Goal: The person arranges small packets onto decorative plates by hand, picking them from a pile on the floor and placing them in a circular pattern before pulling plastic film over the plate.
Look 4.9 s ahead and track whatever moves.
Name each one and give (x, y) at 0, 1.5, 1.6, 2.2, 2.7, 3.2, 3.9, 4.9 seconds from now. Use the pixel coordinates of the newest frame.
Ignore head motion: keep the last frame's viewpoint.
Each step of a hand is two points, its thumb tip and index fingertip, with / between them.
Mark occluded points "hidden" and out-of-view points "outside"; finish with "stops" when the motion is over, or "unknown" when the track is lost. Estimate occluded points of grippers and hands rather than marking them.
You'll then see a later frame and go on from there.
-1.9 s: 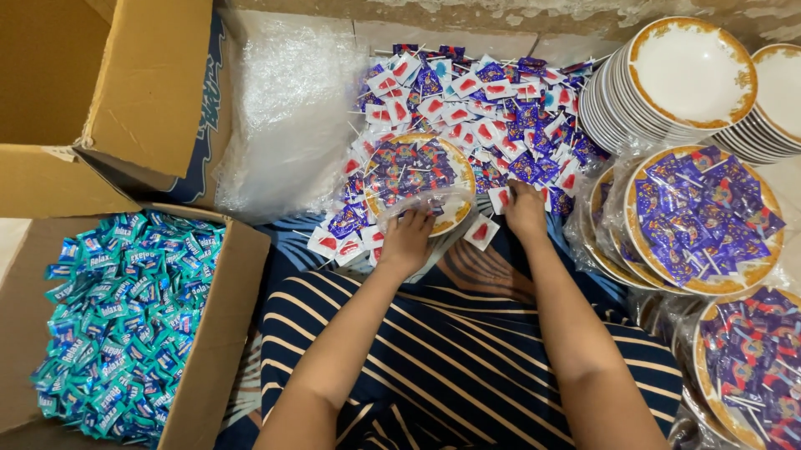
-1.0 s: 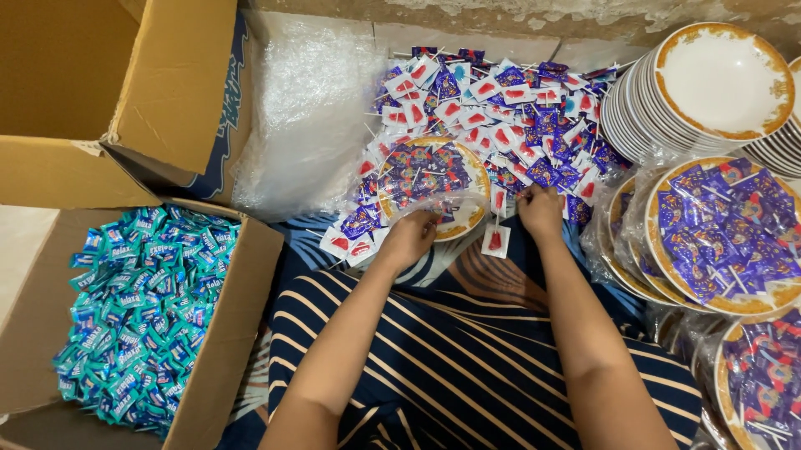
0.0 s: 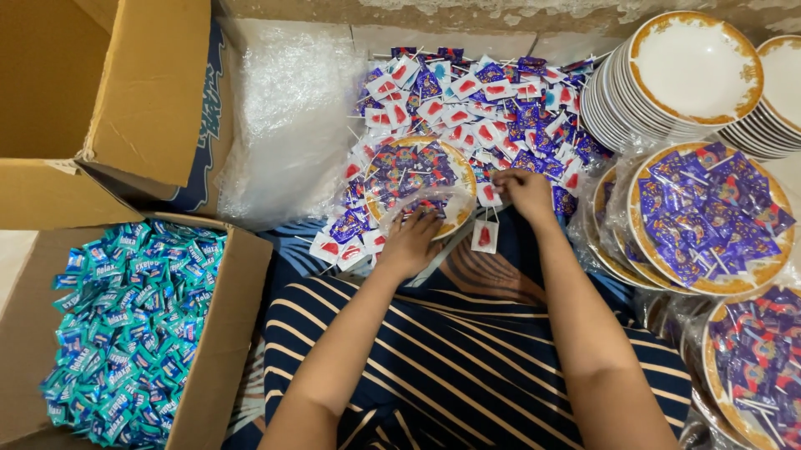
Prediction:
purple lollipop packet: (502, 183) (487, 198) (470, 208) hidden hidden hidden hidden hidden
left hand: (443, 246)/(442, 223) (427, 220)/(432, 207) (422, 214)/(429, 207) (442, 249)/(434, 212) (439, 236)/(441, 212) (430, 246)/(432, 227) (430, 247)/(432, 225) (380, 217)/(377, 212)
right hand: (499, 182)/(490, 176) (497, 203)/(484, 192) (475, 221)/(469, 211) (515, 192)/(506, 175) (504, 192)/(503, 175) (517, 187)/(521, 178) (505, 191)/(502, 168) (434, 230)/(430, 225)

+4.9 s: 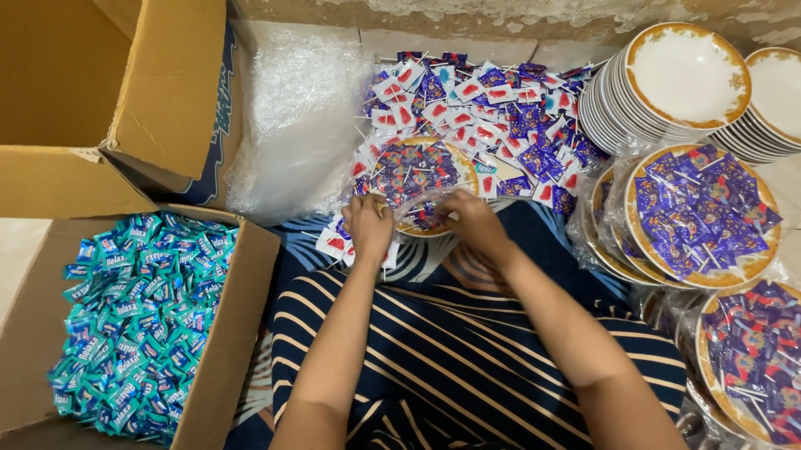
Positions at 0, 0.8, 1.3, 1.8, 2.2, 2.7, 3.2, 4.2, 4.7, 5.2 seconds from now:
gold-rimmed plate of purple lollipop packets: (423, 185) (452, 182) stops
clear plastic bag: (425, 196) (454, 195) (451, 198) (449, 194) (450, 201) (452, 201) (451, 196) stops
left hand: (387, 211)/(384, 207) (403, 221)/(400, 190) (379, 218)/(379, 183) (385, 217)/(388, 199) (389, 216)/(389, 202) (442, 240)/(444, 221) (396, 230)/(396, 200) (421, 215)/(419, 206) (430, 225)/(426, 218) (417, 216)/(409, 207)
right hand: (439, 223)/(436, 218) (449, 230)/(458, 195) (479, 239)/(472, 226) (465, 244)/(456, 222) (467, 242)/(462, 227) (448, 241)/(445, 236) (469, 222)/(469, 223) (461, 213)/(456, 196) (478, 222)/(476, 211) (457, 232)/(460, 201)

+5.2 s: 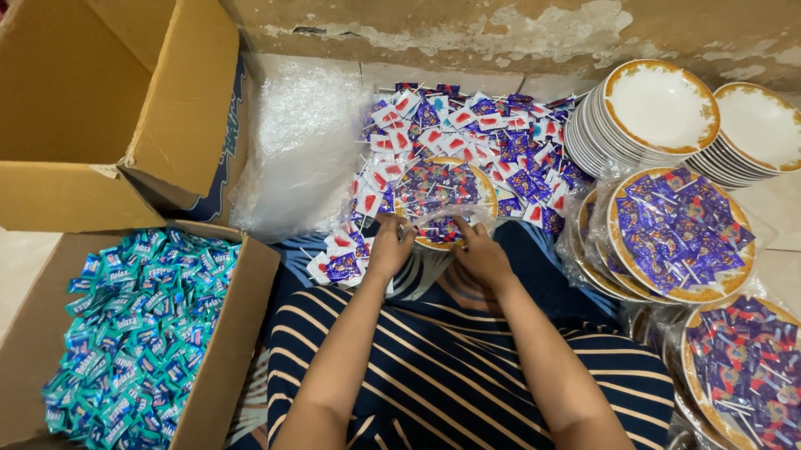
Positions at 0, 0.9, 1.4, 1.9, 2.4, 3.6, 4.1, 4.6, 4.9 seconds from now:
purple lollipop packet: hidden hidden hidden hidden (516, 138) (480, 237) (459, 240) (436, 244) (473, 241)
left hand: (414, 233)/(406, 224) (394, 240)/(390, 226) (400, 222)/(400, 211) (429, 140)/(432, 125) (444, 142)/(445, 127) (375, 211)/(374, 205) (374, 220)/(380, 218) (424, 247)/(428, 242) (404, 235)/(407, 230)
right hand: (452, 247)/(454, 218) (485, 226)/(480, 222) (498, 212)/(491, 208) (522, 141)/(531, 126) (512, 144)/(520, 130) (482, 234)/(483, 226) (457, 254)/(457, 230) (439, 259)/(440, 244) (474, 239)/(477, 228)

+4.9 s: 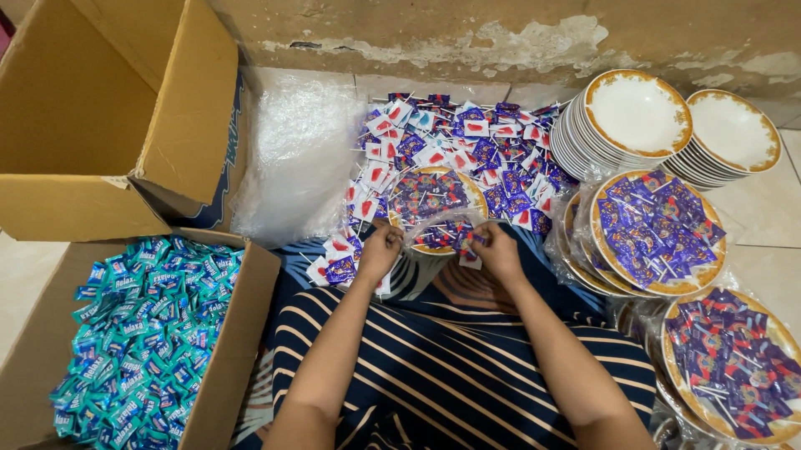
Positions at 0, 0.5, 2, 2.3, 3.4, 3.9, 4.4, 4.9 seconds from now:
clear plastic bag: (441, 221) (440, 217) (444, 225) (443, 232) (439, 255) stops
purple lollipop packet: (468, 245) (437, 235) hidden hidden hidden hidden hidden hidden
left hand: (402, 241)/(405, 236) (402, 245)/(402, 225) (414, 251)/(406, 236) (413, 259)/(411, 249) (409, 268)/(409, 260) (406, 273)/(402, 268) (393, 261)/(387, 257) (401, 262)/(397, 256)
right hand: (469, 244)/(472, 233) (435, 248)/(432, 229) (485, 257)/(487, 239) (483, 258)/(482, 247) (476, 271)/(475, 265) (471, 282)/(477, 279) (496, 262)/(497, 262) (491, 269)/(498, 262)

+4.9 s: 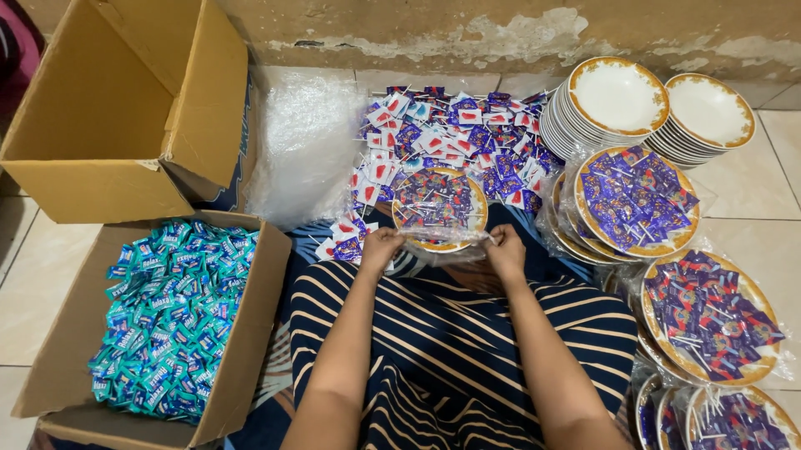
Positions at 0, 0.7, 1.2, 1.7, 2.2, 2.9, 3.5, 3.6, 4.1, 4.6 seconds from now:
gold-rimmed plate of purple lollipop packets: (439, 209) (439, 209) (439, 209) (441, 202) (433, 205) (396, 176) (381, 184) (379, 181) (371, 181) (368, 181)
clear plastic bag: (441, 228) (445, 226) (442, 228) (450, 230) (447, 231) (422, 207) (424, 200) (421, 197) (417, 202) (414, 201)
left hand: (404, 239)/(401, 235) (415, 238)/(409, 232) (399, 243)/(401, 244) (415, 229)/(396, 224) (410, 229)/(406, 225) (371, 210)/(357, 193) (376, 225)/(341, 210) (377, 225)/(343, 209) (364, 219)/(356, 210) (366, 222)/(337, 211)
right hand: (486, 242)/(492, 236) (483, 224)/(487, 220) (491, 232)/(492, 227) (505, 215)/(505, 214) (492, 215)/(492, 211) (497, 231)/(504, 227) (485, 219)/(484, 221) (462, 213)/(455, 210) (460, 249)/(459, 242) (428, 263)/(431, 254)

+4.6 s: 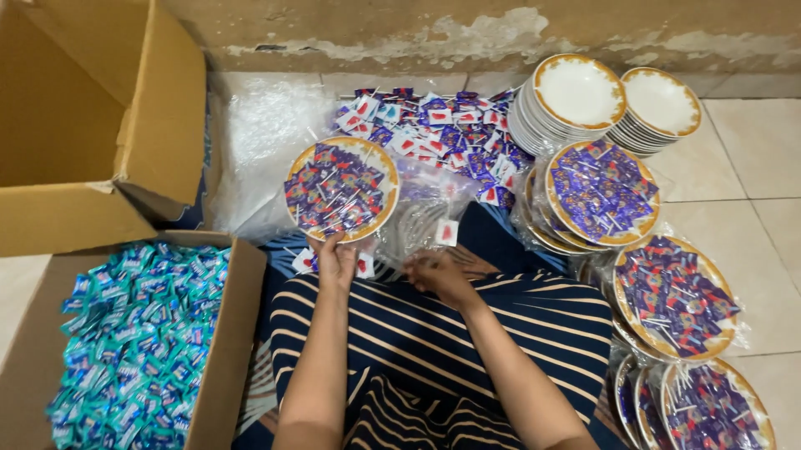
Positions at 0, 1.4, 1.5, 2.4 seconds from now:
gold-rimmed plate of purple lollipop packets: (342, 189) (368, 195) (382, 200) (452, 211)
clear plastic bag: (390, 206) (396, 236) (395, 232) (441, 223)
left hand: (342, 230)/(311, 221) (343, 228)/(328, 216) (350, 227)/(341, 217) (390, 261)/(389, 251)
right hand: (409, 268)/(411, 259) (464, 206)/(448, 227) (464, 207)/(445, 226) (499, 211)/(490, 210)

